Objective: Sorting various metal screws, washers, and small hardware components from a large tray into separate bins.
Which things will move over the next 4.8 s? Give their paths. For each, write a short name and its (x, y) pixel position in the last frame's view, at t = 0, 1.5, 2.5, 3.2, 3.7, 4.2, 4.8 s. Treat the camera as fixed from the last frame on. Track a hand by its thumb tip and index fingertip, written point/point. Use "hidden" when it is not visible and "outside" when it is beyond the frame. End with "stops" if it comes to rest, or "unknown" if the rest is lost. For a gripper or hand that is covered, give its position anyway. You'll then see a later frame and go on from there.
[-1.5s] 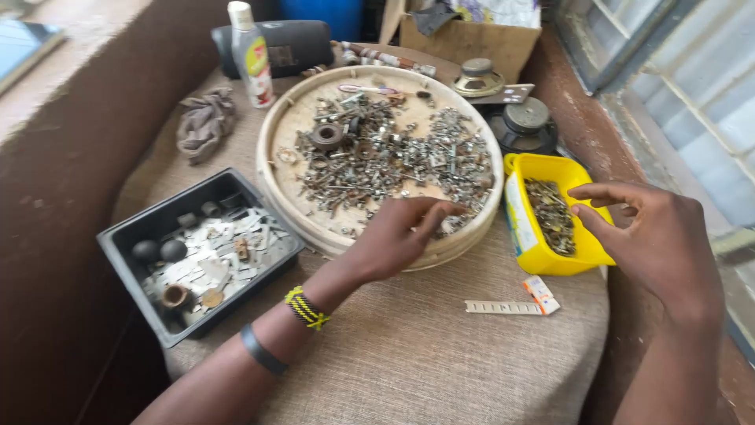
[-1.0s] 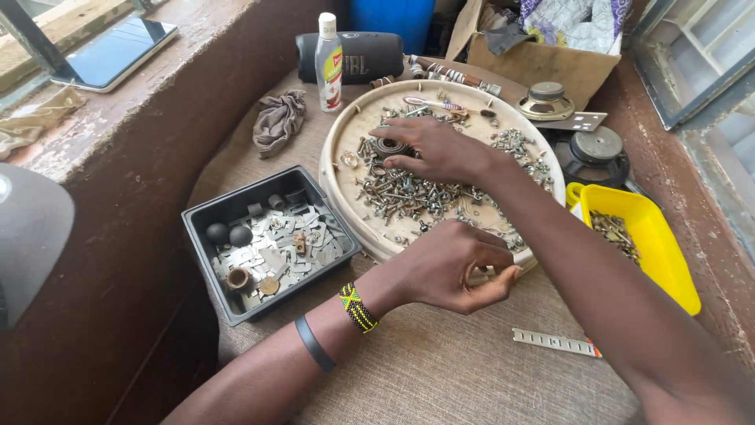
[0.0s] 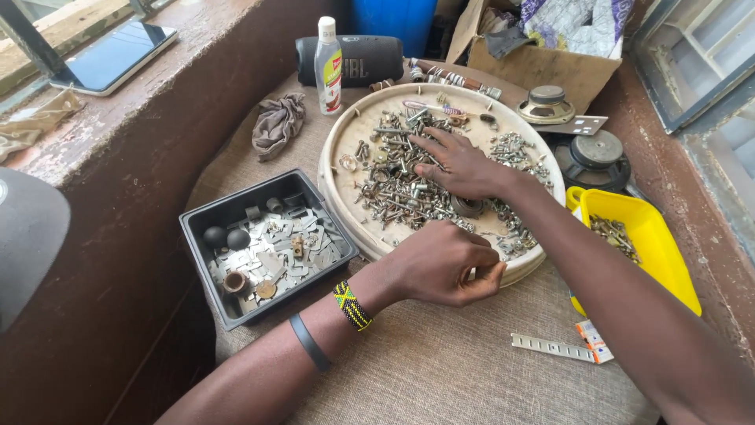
large round bearing: (467, 207) (476, 210) hidden (459, 187) (504, 179) (508, 173) (306, 224)
small dark gray ring: hidden hidden (455, 193) (260, 219) stops
left hand: (502, 274)/(473, 286) (464, 223)/(466, 192) (474, 233)/(474, 198) (471, 212)/(460, 166) (468, 208)/(469, 153) (462, 214)/(478, 187) (466, 226)/(459, 221)
right hand: (412, 167)/(410, 139) (506, 234)/(481, 191) (464, 196)/(454, 182) (483, 175)/(462, 158) (486, 207)/(505, 154) (539, 166)/(488, 183) (300, 215)/(332, 239)

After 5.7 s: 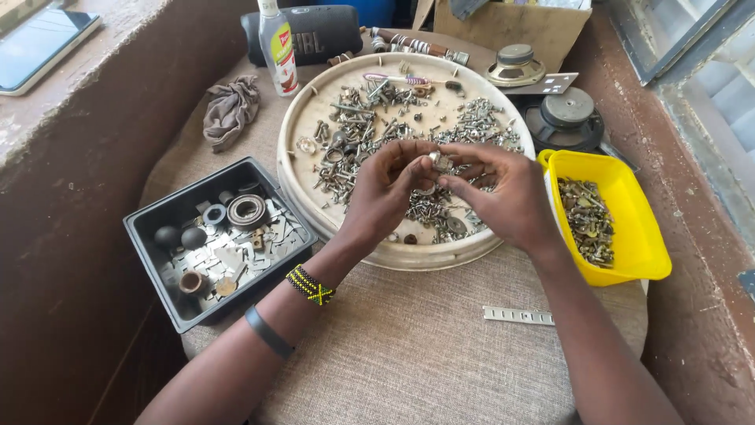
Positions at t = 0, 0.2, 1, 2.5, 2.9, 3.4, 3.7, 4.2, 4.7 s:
chrome cylindrical knob: (438, 159) (442, 161) (446, 119) (245, 192) stops
rusty round washer: hidden hidden hidden (434, 169) (445, 162) (508, 204) (645, 176) (584, 209) (584, 209)
chrome cylindrical socket: hidden hidden (429, 163) (429, 163) (429, 163) (429, 163) (429, 163) (429, 163) (430, 179)
left hand: (428, 160)/(432, 149) (430, 159)/(431, 147) (406, 185)/(421, 155) (421, 161)/(423, 161) (426, 160)/(432, 155) (426, 181)/(436, 177) (409, 185)/(434, 183) (370, 187)/(392, 153) (378, 185)/(395, 174)
right hand: (444, 182)/(442, 143) (444, 170)/(447, 149) (460, 126)/(454, 115) (434, 185)/(431, 152) (458, 165)/(443, 159) (519, 209)/(505, 186) (636, 194)/(651, 157) (451, 186)/(431, 161) (445, 189)/(420, 169)

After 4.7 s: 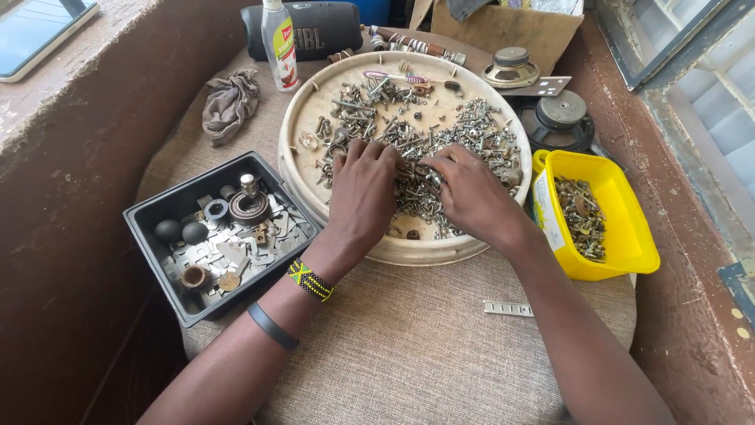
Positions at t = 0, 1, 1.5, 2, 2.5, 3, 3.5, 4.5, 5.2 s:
chrome cylindrical socket: (433, 176) (462, 145) (376, 153) (276, 232) hidden hidden hidden hidden hidden
long silver bolt: hidden hidden hidden hidden hidden (482, 138) (572, 159) (589, 191) (589, 191)
gray metal screw: hidden hidden hidden hidden hidden hidden hidden (440, 171) (482, 145)
left hand: (381, 182)/(398, 171) (409, 165)/(421, 164) (411, 172)/(417, 173) (418, 166)/(418, 161) (402, 151)/(408, 146) (376, 172)/(408, 165) (410, 191)/(412, 191) (427, 175)/(427, 149) (445, 203)/(447, 201)
right hand: (448, 185)/(423, 165) (463, 166)/(456, 117) (386, 165)/(370, 133) (262, 207)/(251, 205) (435, 177)/(431, 148) (497, 138)/(499, 134) (582, 153)/(599, 127) (453, 178)/(444, 166) (483, 164)/(474, 152)

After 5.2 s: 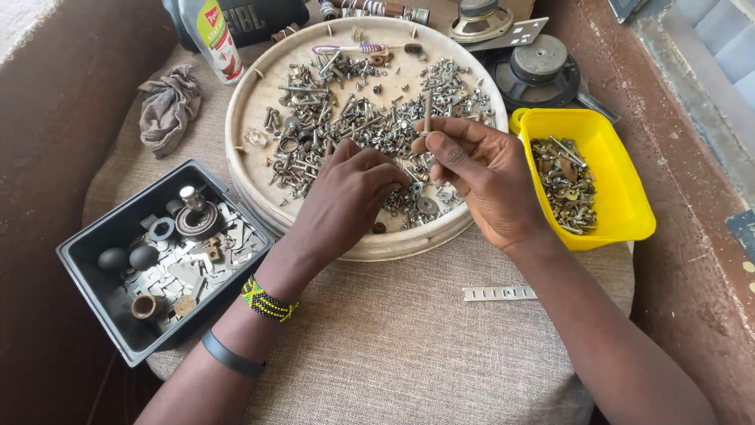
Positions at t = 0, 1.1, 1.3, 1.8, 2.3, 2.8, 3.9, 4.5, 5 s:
long rusty screw: hidden (381, 147) (382, 153) (415, 139) (552, 96) hidden hidden hidden hidden
pale silver screw: hidden hidden hidden hidden hidden hidden (389, 134) (511, 84) hidden
left hand: (401, 187)/(404, 183) (367, 152)/(381, 144) (374, 152)/(384, 146) (354, 163)/(366, 156) (329, 168)/(355, 143) (336, 172)/(357, 157) (361, 156)/(361, 156) (356, 182)/(369, 172) (358, 155)/(366, 154)
right hand: (429, 140)/(422, 126) (411, 167)/(398, 139) (396, 157)/(383, 145) (421, 151)/(419, 130) (569, 95)/(595, 80) (556, 122)/(548, 106) (392, 134)/(386, 134) (502, 98)/(504, 91) (531, 127)/(531, 113)

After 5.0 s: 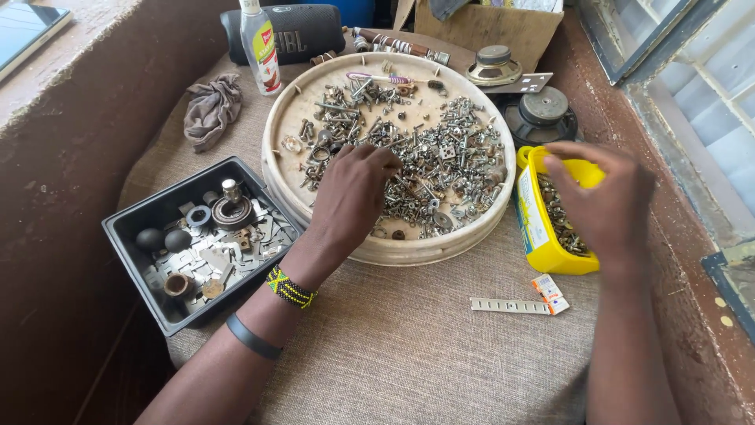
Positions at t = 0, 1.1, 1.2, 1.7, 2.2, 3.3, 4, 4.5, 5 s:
short dark screw: hidden (452, 150) (453, 148) (459, 147) (574, 171) hidden hidden hidden hidden
thin metal screw: hidden hidden hidden (400, 153) (395, 158) (454, 175) hidden hidden hidden
left hand: (393, 166)/(399, 167) (384, 182)/(404, 179) (385, 184)/(405, 180) (400, 161)/(404, 148) (402, 169)/(403, 158) (398, 162)/(412, 127) (381, 192)/(405, 183) (385, 191)/(399, 194) (393, 187)/(407, 176)
right hand: (546, 158)/(547, 146) (458, 153)/(444, 148) (461, 153)/(445, 148) (461, 157)/(456, 147) (581, 167)/(586, 158) (464, 173)/(454, 168) (574, 181)/(578, 169) (487, 184)/(476, 159) (447, 157)/(432, 135)

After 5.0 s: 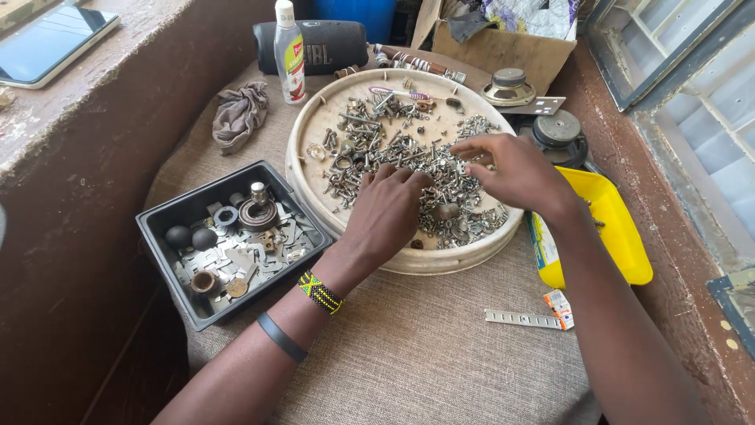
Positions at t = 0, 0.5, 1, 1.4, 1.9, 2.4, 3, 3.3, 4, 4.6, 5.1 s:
square metal bracket with hole: (463, 179) (463, 193) (467, 164) (470, 157) (282, 229) hidden hidden hidden hidden hidden hidden
gray metal pipe fitting: (448, 211) (441, 207) (432, 169) (431, 176) (442, 183) (434, 161) (410, 161) (305, 212) (293, 244) stops
left hand: (414, 198)/(427, 188) (442, 211)/(445, 202) (428, 176)/(444, 147) (429, 188)/(441, 160) (418, 186)/(420, 177) (433, 178)/(424, 130) (409, 195)/(430, 169) (417, 224)/(425, 202) (418, 202)/(425, 199) (376, 196)/(382, 183) (406, 178)/(402, 174)
right hand: (470, 172)/(455, 151) (466, 196)/(443, 175) (465, 186)/(468, 150) (477, 172)/(466, 140) (294, 228)/(269, 214) (450, 179)/(435, 143) (419, 156)/(419, 149) (307, 224)/(290, 203) (462, 179)/(450, 156) (422, 209)/(423, 179) (444, 199)/(430, 195)

